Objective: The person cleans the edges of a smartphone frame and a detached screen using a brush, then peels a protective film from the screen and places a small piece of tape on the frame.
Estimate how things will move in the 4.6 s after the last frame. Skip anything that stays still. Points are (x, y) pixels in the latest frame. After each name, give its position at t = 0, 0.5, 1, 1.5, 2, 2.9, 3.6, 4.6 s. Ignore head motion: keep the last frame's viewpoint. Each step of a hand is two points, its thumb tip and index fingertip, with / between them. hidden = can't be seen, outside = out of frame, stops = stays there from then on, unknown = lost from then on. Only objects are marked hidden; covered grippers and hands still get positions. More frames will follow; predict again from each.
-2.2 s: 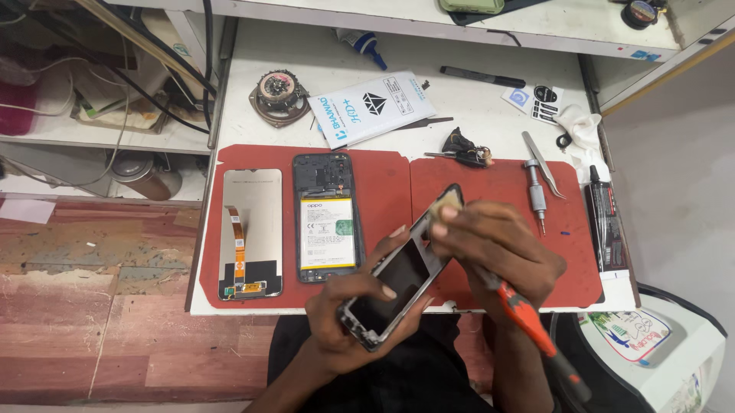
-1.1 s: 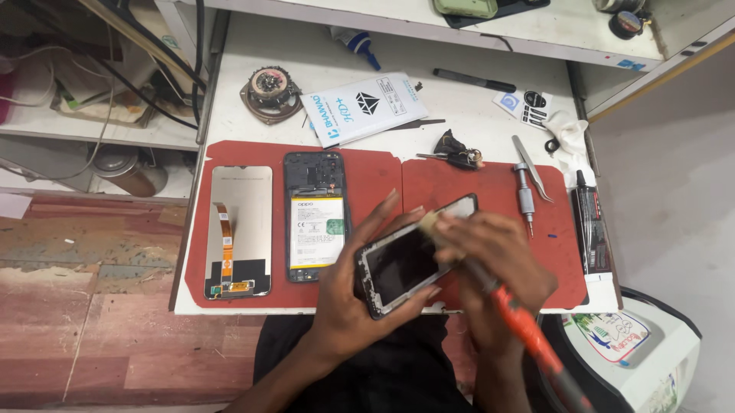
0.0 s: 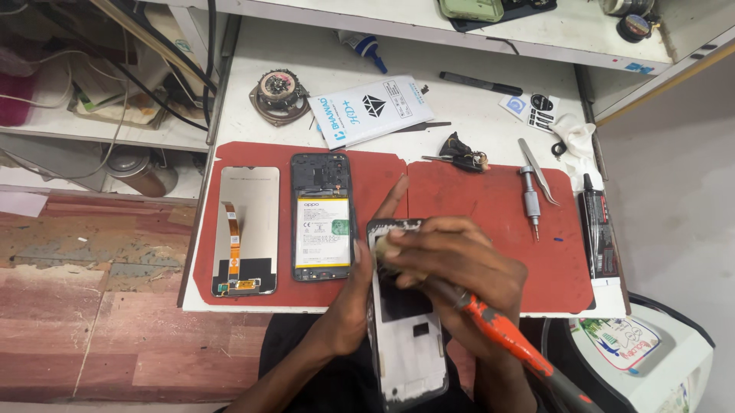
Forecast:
silver and black phone frame: (407, 312) (394, 316) (376, 286) (385, 260) (379, 255) (375, 254) (392, 277) (393, 275)
orange-handled brush: (494, 326) (475, 326) (463, 374) (455, 377) (438, 376) (473, 356) (474, 299) (500, 287)
left hand: (354, 243)/(396, 197) (354, 237)/(412, 202) (370, 200)/(448, 201) (388, 192)/(447, 207) (373, 188)/(419, 202) (356, 188)/(408, 189) (382, 201)/(429, 187) (385, 207)/(433, 243)
right hand: (398, 273)/(396, 252) (391, 257)/(394, 237) (375, 328)/(355, 313) (364, 345)/(349, 332) (349, 328)/(342, 320) (375, 332)/(384, 319) (414, 213)/(422, 206) (428, 212)/(433, 205)

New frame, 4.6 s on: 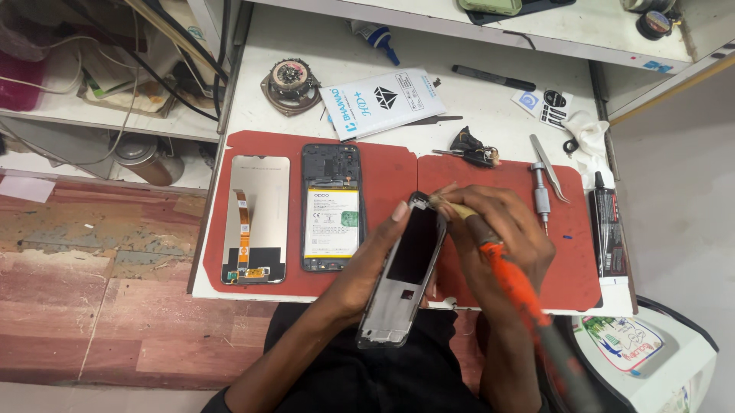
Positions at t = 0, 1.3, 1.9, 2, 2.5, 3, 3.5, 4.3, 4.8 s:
silver and black phone frame: (403, 271) (408, 281) (402, 281) (402, 281) (402, 281) (404, 284) (403, 286) (403, 295) (406, 287)
orange-handled brush: (514, 287) (509, 299) (486, 319) (491, 313) (500, 314) (476, 318) (491, 320) (494, 324) (515, 309)
left hand: (398, 202)/(444, 240) (411, 224)/(441, 194) (393, 213)/(440, 192) (397, 216)/(440, 191) (401, 222)/(441, 194) (403, 233)/(438, 202) (398, 230)/(436, 200) (401, 236)/(439, 206) (408, 236)/(435, 199)
right hand: (442, 208)/(447, 201) (437, 218)/(445, 208) (447, 227)/(458, 201) (443, 226)/(457, 202) (441, 224)/(456, 204) (438, 226)/(451, 209) (435, 228)/(448, 210) (426, 234)/(439, 217) (443, 219)/(453, 201)

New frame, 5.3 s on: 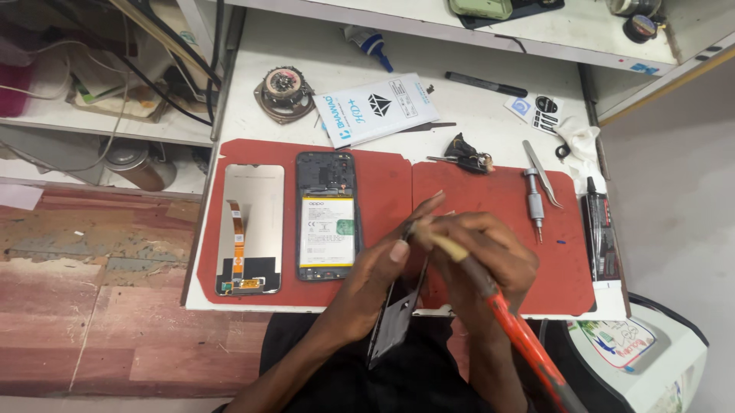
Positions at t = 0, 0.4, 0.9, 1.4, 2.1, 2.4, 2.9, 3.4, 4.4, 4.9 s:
orange-handled brush: (509, 321) (565, 300) (532, 319) (512, 328) (504, 328) (514, 329) (515, 325) (471, 357) (562, 327) (481, 341)
left hand: (391, 239)/(429, 199) (363, 218)/(429, 199) (367, 227)/(436, 200) (392, 248)/(433, 206) (402, 249)/(436, 203) (398, 247)/(433, 199) (405, 249)/(441, 203) (384, 236)/(437, 202) (348, 227)/(427, 202) (391, 256)/(434, 211)
right hand: (424, 238)/(437, 219) (477, 220)/(486, 202) (443, 236)/(455, 217) (428, 235)/(442, 220) (427, 234)/(431, 223) (429, 238)/(438, 224) (445, 244)/(451, 235) (418, 282)/(421, 284) (470, 258)/(484, 249) (430, 245)/(434, 227)

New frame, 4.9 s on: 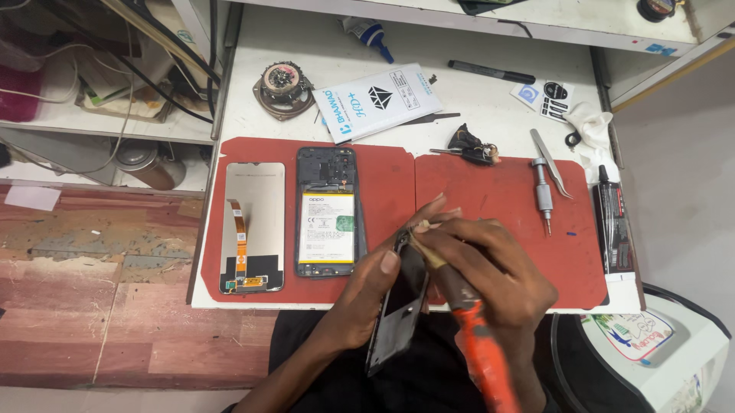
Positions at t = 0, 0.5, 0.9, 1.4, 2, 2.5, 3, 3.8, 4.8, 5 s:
orange-handled brush: (478, 338) (510, 320) (506, 325) (499, 331) (493, 334) (537, 312) (534, 319) (538, 314) (518, 325) (506, 330)
left hand: (384, 253)/(431, 206) (386, 245)/(427, 199) (394, 252)/(436, 210) (398, 248)/(437, 216) (396, 248)/(434, 214) (378, 229)/(427, 206) (359, 225)/(423, 196) (358, 230)/(417, 210) (381, 243)/(402, 245) (390, 256)/(406, 255)
right hand: (425, 240)/(428, 222) (438, 242)/(439, 229) (436, 243)/(434, 225) (425, 248)/(428, 232) (415, 248)/(423, 233) (441, 238)/(444, 220) (446, 240)/(460, 218) (446, 234)/(460, 212) (427, 238)/(432, 217) (428, 239)/(437, 219)

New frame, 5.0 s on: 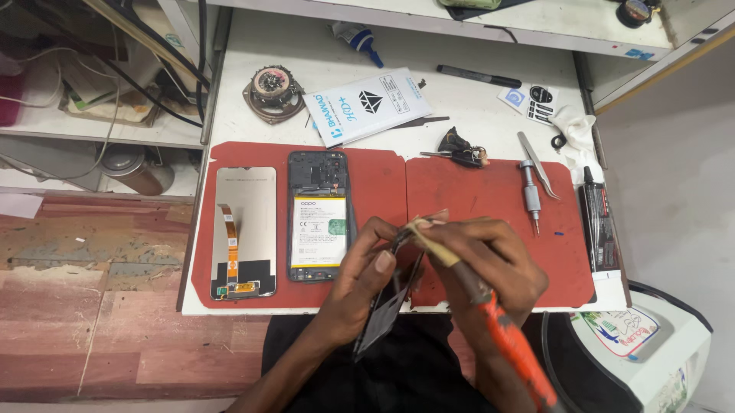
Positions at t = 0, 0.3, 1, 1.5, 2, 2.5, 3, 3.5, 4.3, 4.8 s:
silver and black phone frame: (390, 291) (385, 291) (390, 290) (388, 265) (385, 272) (392, 287) (408, 288) (385, 279) (375, 292) (394, 290)
orange-handled brush: (501, 326) (507, 310) (481, 320) (421, 378) (446, 368) (482, 331) (518, 311) (478, 370) (555, 253) (499, 200)
left hand: (387, 256)/(402, 254) (368, 244)/(392, 240) (371, 236)/(399, 235) (355, 225)/(393, 223) (378, 241)/(387, 201) (365, 238)/(400, 224) (396, 262)/(412, 230) (359, 236)/(387, 206) (343, 239)/(383, 215) (376, 230)/(416, 211)
right hand: (424, 238)/(433, 218) (433, 233)/(437, 211) (414, 232)/(415, 219) (363, 341)/(355, 328) (370, 297)/(381, 286) (430, 251)/(429, 240) (439, 229)/(450, 220) (399, 361)/(399, 345) (483, 290)/(483, 282) (495, 228)/(508, 253)

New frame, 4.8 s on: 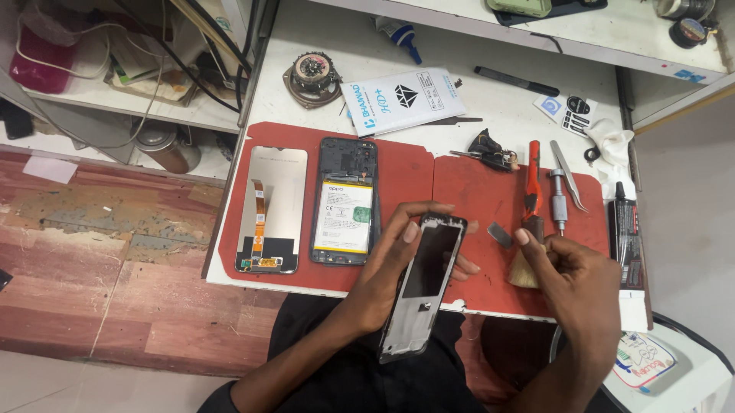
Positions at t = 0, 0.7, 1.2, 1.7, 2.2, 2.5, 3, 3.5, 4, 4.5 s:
silver and black phone frame: (423, 287) (425, 272) (464, 228) (452, 226) stops
orange-handled brush: (532, 209) (541, 215) (541, 215) (541, 215) (541, 215) (541, 215) (542, 221) (632, 287) (616, 300) (592, 359)
detached phone screen with orange flex cable: (272, 210) (272, 210) (272, 210) (271, 213) (269, 225) (267, 224) (391, 277) (433, 291) (428, 298) (435, 301)
silver precision screwdriver: (559, 204) (559, 204) (559, 204) (559, 204) (559, 204) (559, 204) (554, 202) (541, 190) stops
left hand: (411, 225)/(449, 210) (396, 217)/(437, 184) (275, 155)/(272, 136) (267, 162)/(250, 140) (252, 138)/(234, 155) (271, 177)/(255, 159) (403, 224)/(429, 193) (453, 253)/(478, 236) (449, 258)/(470, 228) (461, 282)/(486, 250)
right hand: (524, 237)/(534, 264) (442, 280)/(433, 252) (476, 232)/(474, 213) (444, 240)/(483, 206) (302, 316)/(285, 291) (326, 307)/(324, 284) (534, 256)/(558, 251) (545, 259)/(573, 246) (532, 240)/(546, 229) (512, 269)/(520, 266)

